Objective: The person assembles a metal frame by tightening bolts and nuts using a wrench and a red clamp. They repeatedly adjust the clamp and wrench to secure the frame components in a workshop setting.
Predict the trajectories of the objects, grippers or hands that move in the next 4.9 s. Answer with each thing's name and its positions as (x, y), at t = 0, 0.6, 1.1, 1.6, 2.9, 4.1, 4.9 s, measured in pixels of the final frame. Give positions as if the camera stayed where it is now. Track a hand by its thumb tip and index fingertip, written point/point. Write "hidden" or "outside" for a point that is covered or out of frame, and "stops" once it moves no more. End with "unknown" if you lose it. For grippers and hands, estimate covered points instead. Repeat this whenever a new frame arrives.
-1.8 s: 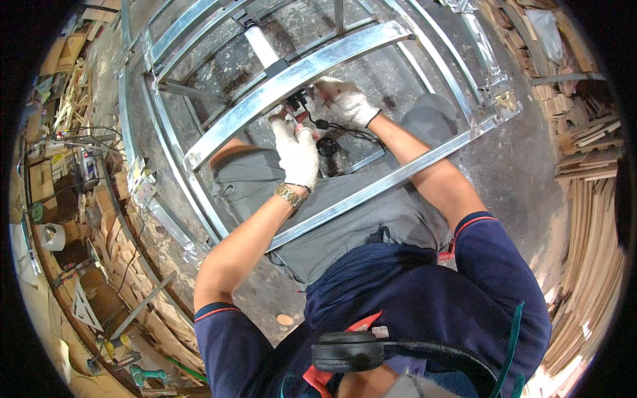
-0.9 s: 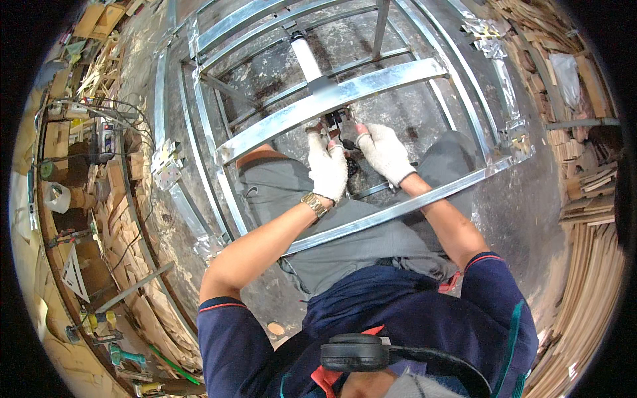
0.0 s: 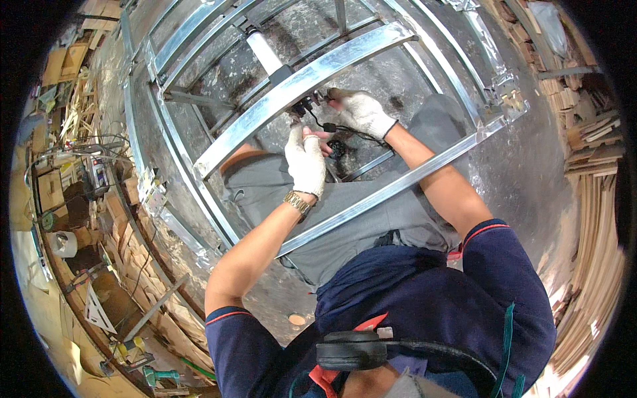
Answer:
right hand: (328, 110)/(329, 100) (324, 109)/(317, 95) (331, 113)/(336, 119) (332, 112)/(338, 121) (332, 113)/(335, 114) (330, 104)/(323, 89) (329, 108)/(334, 112)

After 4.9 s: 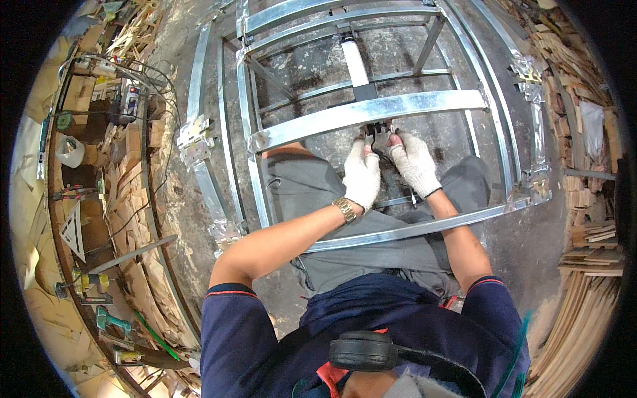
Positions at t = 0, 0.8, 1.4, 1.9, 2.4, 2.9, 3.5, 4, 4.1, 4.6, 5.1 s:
silver combination wrench: (392, 134) (393, 135) (388, 126) (383, 121) (390, 141) (397, 136) (385, 130) (389, 144) (394, 145) (394, 141) (382, 117)
left hand: (368, 149)/(369, 145) (375, 140)/(372, 148) (368, 141)/(369, 149) (366, 140)/(367, 147) (374, 147)/(367, 161) (373, 141)/(366, 160) (371, 132)/(371, 144) (362, 131)/(366, 138) (366, 133)/(371, 136) (367, 134)/(374, 139) (368, 133)/(371, 145)
right hand: (393, 137)/(394, 143) (394, 137)/(393, 146) (384, 132)/(386, 125) (382, 132)/(378, 118) (391, 158)/(398, 159) (401, 146)/(403, 151) (385, 148)/(388, 142) (391, 158)/(384, 170) (394, 157)/(391, 166) (399, 157)/(401, 155) (389, 135)/(388, 122)

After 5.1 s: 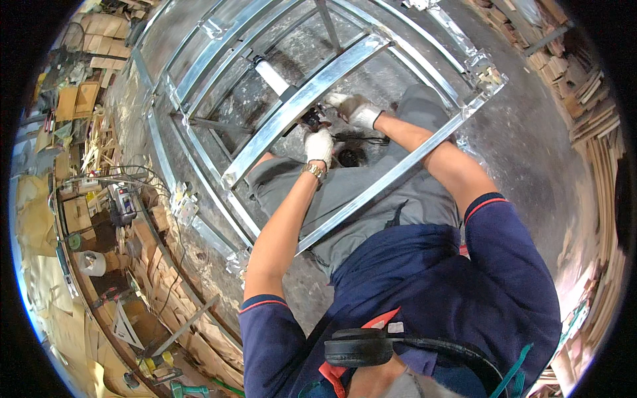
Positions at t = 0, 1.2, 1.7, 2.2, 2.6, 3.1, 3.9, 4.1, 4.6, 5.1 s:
silver combination wrench: (326, 104) (344, 125) (339, 114) (335, 108) (338, 113) (335, 114) (355, 108) (358, 104) (343, 110) (330, 104)
right hand: (340, 116)/(334, 105) (355, 143)/(359, 136) (345, 119)/(348, 121) (344, 119)/(338, 106) (341, 125)/(334, 107) (344, 127)/(345, 120) (358, 108)/(349, 121) (358, 104)/(353, 110) (353, 116)/(352, 110) (334, 115)/(328, 105)

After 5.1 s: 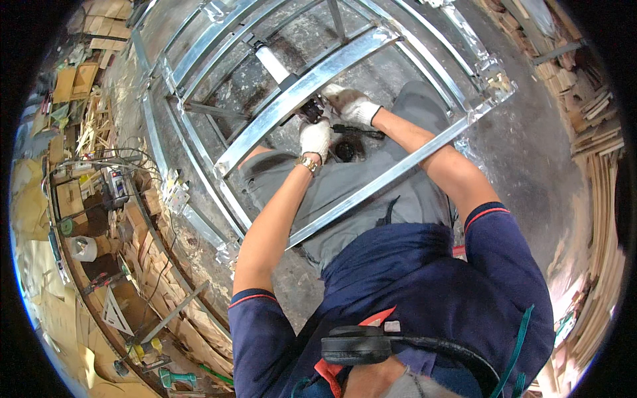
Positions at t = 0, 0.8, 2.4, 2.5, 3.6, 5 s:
silver combination wrench: (326, 98) (339, 108) (344, 118) (331, 120) (361, 113) (349, 111)
silver combination wrench: hidden hidden (278, 145) (277, 145) (341, 123) (331, 121)
left hand: (325, 119)/(329, 131) (329, 117)/(330, 126) (313, 132)/(312, 135) (315, 129)/(317, 133) (344, 150)/(341, 147) (334, 152)/(328, 148)
right hand: (330, 109)/(325, 98) (341, 112)/(342, 122) (340, 135)/(338, 135) (347, 130)/(343, 131) (359, 126)/(365, 127) (343, 124)/(351, 121)

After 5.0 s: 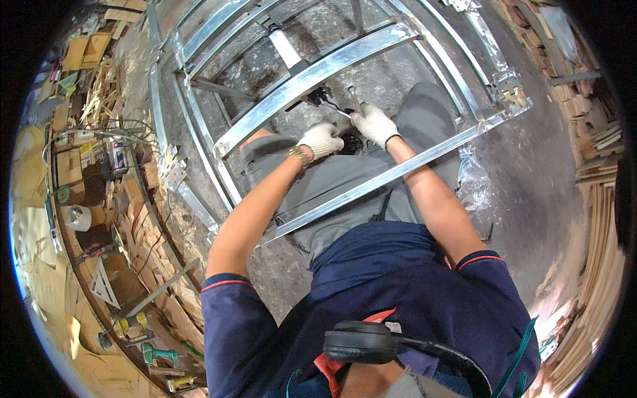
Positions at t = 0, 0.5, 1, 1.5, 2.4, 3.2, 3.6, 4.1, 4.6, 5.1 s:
silver combination wrench: (359, 103) (356, 103) (351, 103) (351, 102) (351, 102) (352, 103) (354, 105) (354, 104) (350, 110) (379, 165)
silver combination wrench: (340, 111) (336, 114) (333, 114) (334, 113) (337, 114) (335, 114) (338, 114) (341, 115) (347, 115) (373, 163)
left hand: (339, 143)/(334, 138) (297, 107)/(304, 105) (300, 104)/(308, 100) (299, 104)/(307, 101) (298, 105)/(297, 98) (299, 102)/(304, 100) (302, 102)/(312, 100) (313, 99)/(315, 94) (307, 103)/(317, 100) (363, 152)/(365, 135)
right hand: (352, 116)/(360, 114) (352, 118)/(359, 114) (349, 118)/(356, 114) (351, 118)/(357, 113) (350, 117)/(357, 114) (350, 117)/(357, 113) (352, 115)/(358, 112) (353, 115)/(360, 113) (353, 111)/(348, 115) (368, 151)/(364, 158)

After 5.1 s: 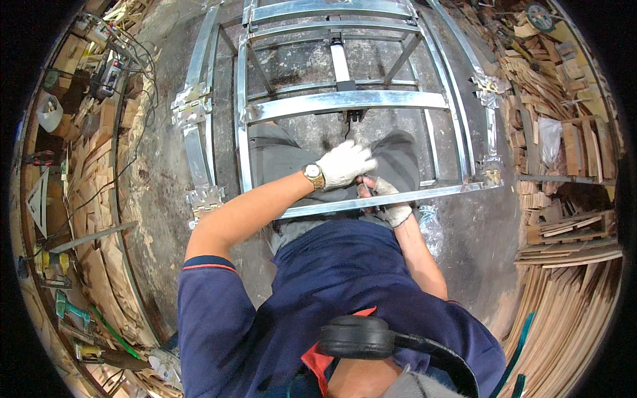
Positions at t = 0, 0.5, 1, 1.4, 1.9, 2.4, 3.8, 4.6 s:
silver combination wrench: (369, 192) (368, 165) (365, 165) (370, 162) (360, 158) (347, 136) (348, 128) (334, 130)
silver combination wrench: (365, 189) (359, 165) (357, 165) (361, 162) (342, 155) (342, 119) (307, 100) (315, 141)
left hand: (358, 176)/(367, 164) (339, 163)/(343, 157) (336, 158)/(343, 151) (344, 166)/(357, 159) (331, 153)/(335, 150) (344, 136)/(338, 133) (306, 100)/(315, 117) (321, 143)/(322, 136)
right hand: (366, 177)/(358, 182) (382, 155)/(358, 159) (380, 154)/(358, 158) (370, 165)/(360, 156) (364, 158)/(363, 154) (337, 146)/(333, 139) (342, 142)/(339, 140) (331, 142)/(332, 140)

